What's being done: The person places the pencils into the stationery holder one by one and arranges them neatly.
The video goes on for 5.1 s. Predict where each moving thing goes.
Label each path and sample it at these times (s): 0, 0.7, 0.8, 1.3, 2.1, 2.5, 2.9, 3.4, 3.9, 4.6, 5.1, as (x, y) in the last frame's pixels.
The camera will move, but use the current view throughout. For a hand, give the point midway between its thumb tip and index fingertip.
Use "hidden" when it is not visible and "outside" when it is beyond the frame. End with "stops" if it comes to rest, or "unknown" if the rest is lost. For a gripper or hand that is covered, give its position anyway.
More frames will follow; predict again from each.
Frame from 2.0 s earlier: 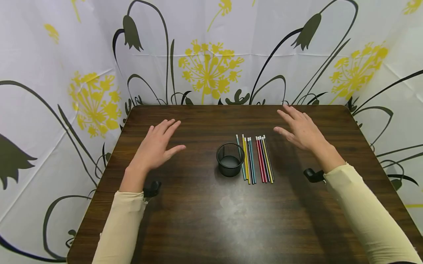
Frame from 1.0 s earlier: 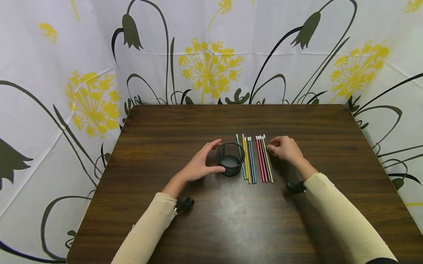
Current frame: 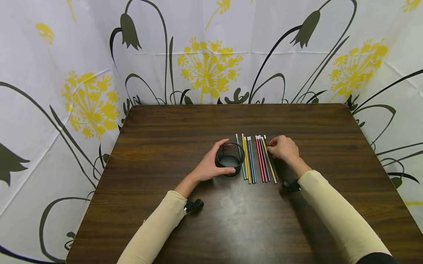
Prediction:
black pencil: (270, 158) (275, 151) (276, 147) (263, 127) (236, 147) (231, 154) (231, 154) (232, 150) (231, 146) stops
right hand: (259, 146) (265, 139) (265, 134) (258, 117) (229, 143) (224, 152) (224, 153) (224, 147) (224, 142) (223, 139) (234, 133)

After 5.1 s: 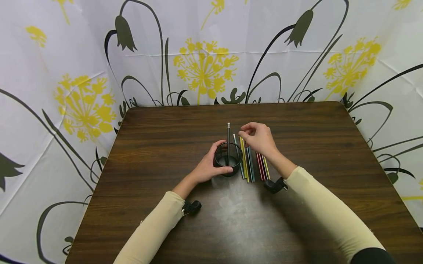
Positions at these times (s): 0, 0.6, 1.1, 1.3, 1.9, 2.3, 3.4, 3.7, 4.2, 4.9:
yellow pencil: (265, 161) (265, 160) (266, 161) (267, 161) (269, 162) (270, 149) (235, 146) (233, 150) stops
right hand: (232, 132) (253, 145) (256, 148) (257, 148) (257, 148) (259, 134) (228, 138) (225, 145) (224, 148) (224, 144)

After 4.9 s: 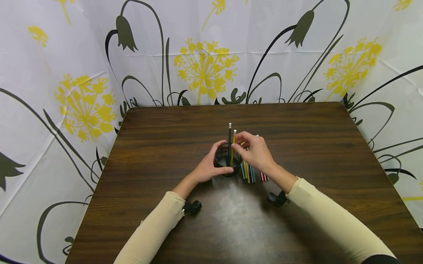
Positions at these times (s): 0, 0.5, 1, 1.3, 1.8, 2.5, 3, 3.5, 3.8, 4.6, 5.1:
dark blue pencil: (263, 159) (263, 159) (263, 159) (263, 159) (263, 159) (263, 159) (263, 158) (264, 159) (266, 159) (264, 131) (239, 132)
right hand: (225, 144) (226, 140) (225, 138) (225, 137) (225, 135) (249, 138) (252, 147) (254, 148) (255, 149) (257, 120) (233, 123)

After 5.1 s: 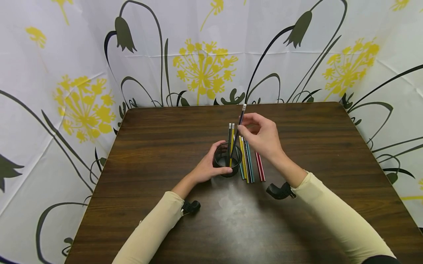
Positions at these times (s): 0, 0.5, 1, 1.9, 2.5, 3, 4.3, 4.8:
dark blue pencil: (237, 132) (226, 149) (225, 152) (225, 148) stops
right hand: (231, 124) (217, 146) (217, 151) (216, 145) (217, 142) (217, 141) (247, 136) (249, 147)

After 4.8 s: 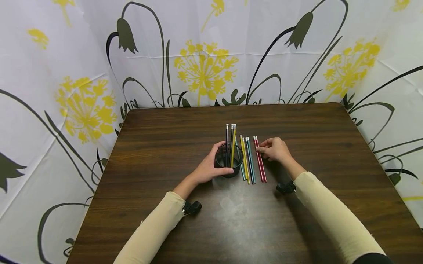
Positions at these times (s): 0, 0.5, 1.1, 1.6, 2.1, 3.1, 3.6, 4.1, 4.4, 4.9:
red pencil: (261, 159) (263, 160) (265, 159) (264, 135) (246, 132) (236, 151) (236, 149) stops
right hand: (250, 148) (252, 150) (255, 147) (255, 123) (238, 124) (228, 148) (228, 147) (228, 145) stops

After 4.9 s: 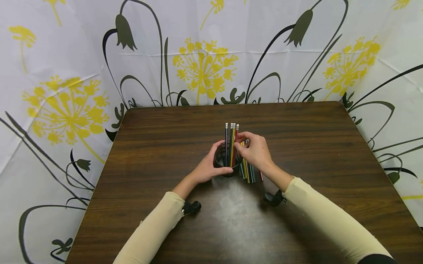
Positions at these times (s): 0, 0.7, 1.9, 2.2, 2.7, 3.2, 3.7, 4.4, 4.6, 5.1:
red pencil with pale stripes: (258, 158) (258, 158) (258, 158) (258, 157) (260, 158) (261, 154) (257, 132) (236, 141) (235, 145) (235, 150)
right hand: (227, 141) (225, 139) (247, 143) (247, 145) (247, 147) (248, 142) (248, 121) (229, 134) (227, 141) (227, 148)

